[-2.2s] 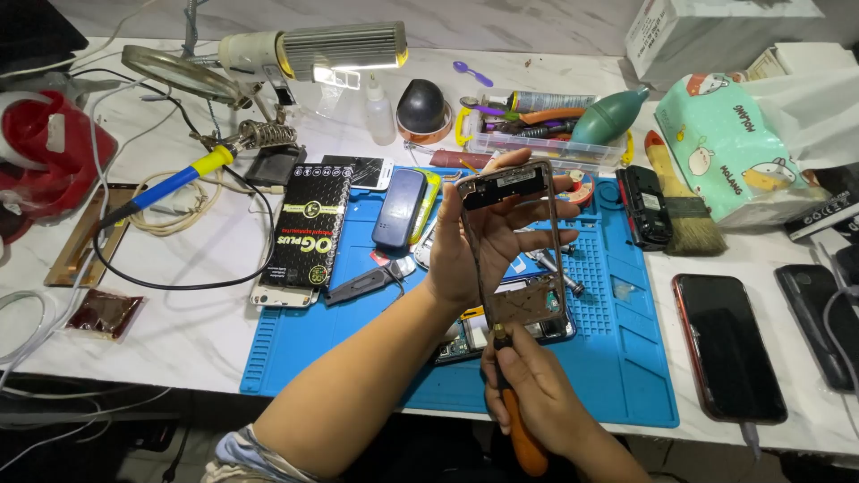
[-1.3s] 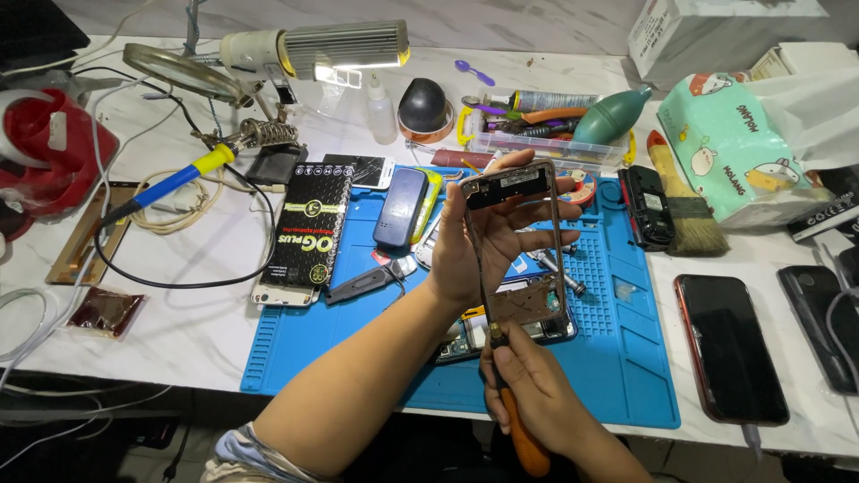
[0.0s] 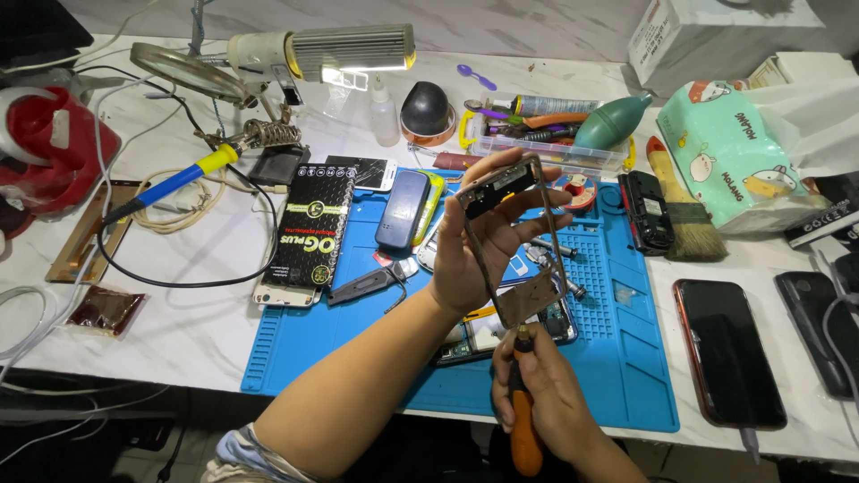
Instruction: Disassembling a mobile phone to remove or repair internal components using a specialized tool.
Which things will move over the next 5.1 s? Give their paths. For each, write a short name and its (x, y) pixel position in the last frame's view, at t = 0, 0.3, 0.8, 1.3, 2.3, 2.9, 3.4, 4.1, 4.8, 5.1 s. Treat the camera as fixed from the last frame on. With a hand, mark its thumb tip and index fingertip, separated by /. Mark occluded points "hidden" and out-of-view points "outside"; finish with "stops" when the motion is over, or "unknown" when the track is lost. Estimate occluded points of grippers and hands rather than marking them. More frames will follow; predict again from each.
hollow phone frame: (510, 241) (510, 225) (535, 246) (509, 227) (490, 226) (500, 229) (506, 233) (499, 231) (494, 230) (501, 231)
orange-handled rotary tool: (523, 400) (542, 388) (563, 382) (555, 394) (511, 402) stops
left hand: (453, 201)/(519, 158) (435, 186)/(483, 140) (462, 189)/(522, 137) (431, 222)/(495, 157) (420, 258)/(464, 161) (433, 261)/(475, 169) (444, 259)/(486, 171) (435, 253)/(475, 168) (429, 249)/(474, 167) (435, 252)/(478, 165)
right hand: (522, 349)/(499, 358) (544, 332)/(537, 332) (563, 335)/(570, 334) (580, 343)/(550, 341) (490, 345)/(483, 363) (485, 351)/(476, 362) (488, 353)/(478, 368) (490, 349)/(482, 368) (491, 353)/(480, 371) (493, 356)/(482, 374)

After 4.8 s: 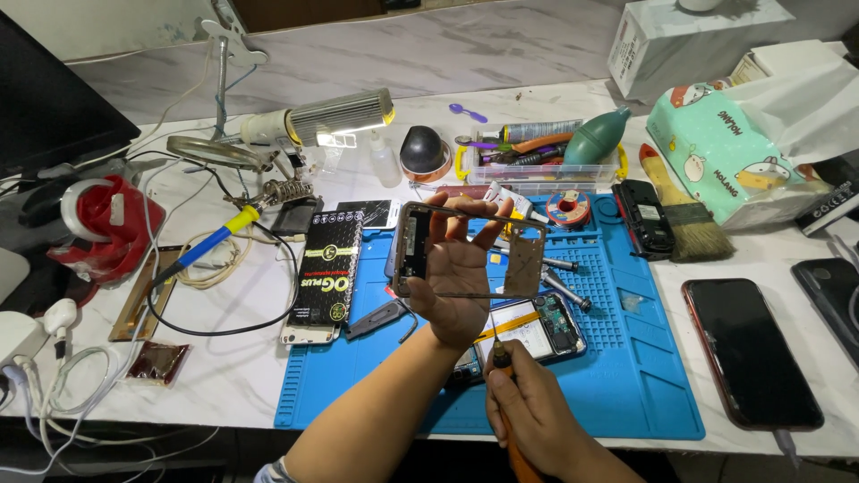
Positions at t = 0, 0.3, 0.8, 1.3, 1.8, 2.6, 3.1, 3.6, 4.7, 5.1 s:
left hand: (413, 278)/(446, 202) (417, 280)/(450, 200) (417, 278)/(449, 200) (420, 278)/(457, 205) (423, 277)/(454, 205) (431, 271)/(459, 207) (432, 269)/(463, 206) (422, 266)/(451, 200) (437, 268)/(464, 206) (422, 267)/(448, 200)

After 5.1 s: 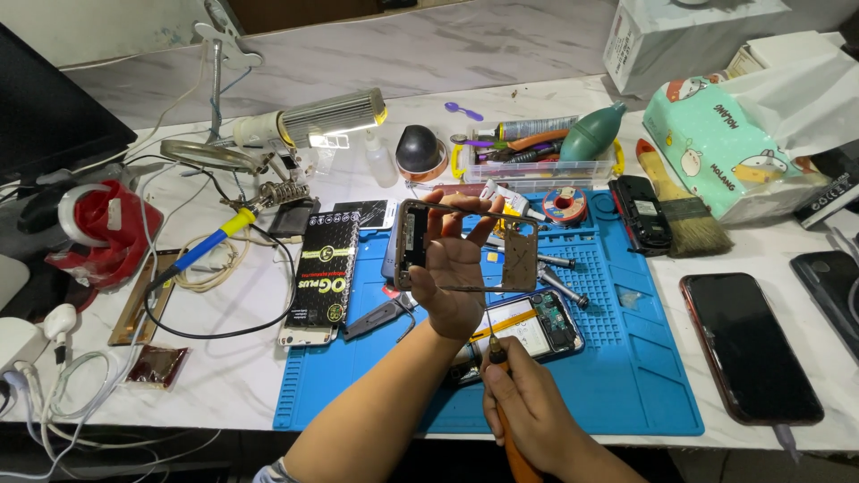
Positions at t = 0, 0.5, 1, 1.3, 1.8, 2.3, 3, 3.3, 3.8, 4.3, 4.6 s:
left hand: (414, 267)/(440, 199) (421, 267)/(450, 200) (421, 270)/(449, 203) (423, 267)/(449, 204) (421, 267)/(449, 199) (422, 265)/(448, 199) (418, 268)/(453, 204) (420, 267)/(453, 204) (429, 272)/(456, 206) (433, 267)/(462, 208) (437, 267)/(465, 209)

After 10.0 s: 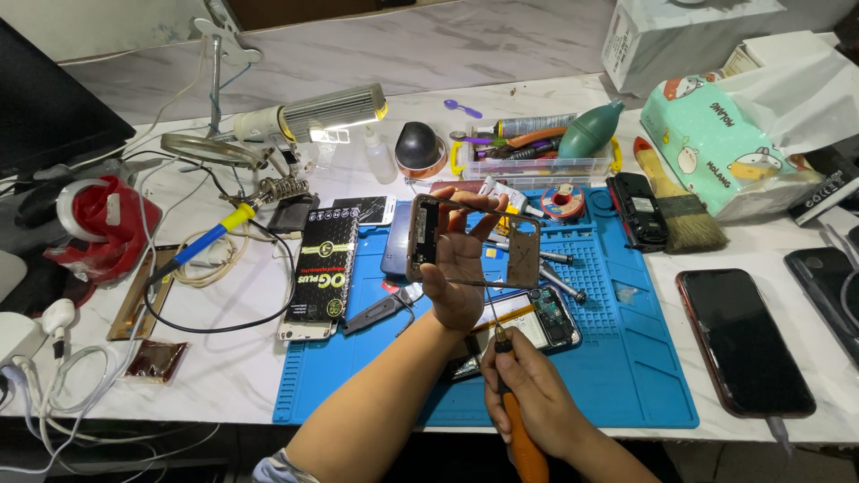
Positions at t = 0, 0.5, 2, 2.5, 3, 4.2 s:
left hand: (425, 266)/(452, 198) (425, 263)/(449, 199) (413, 241)/(430, 171) (408, 248)/(421, 174) (395, 232)/(433, 176) (396, 248)/(428, 186)
right hand: (497, 352)/(489, 376) (498, 353)/(487, 372) (508, 345)/(498, 315) (501, 349)/(491, 328) (498, 360)/(487, 340) (499, 358)/(489, 350)

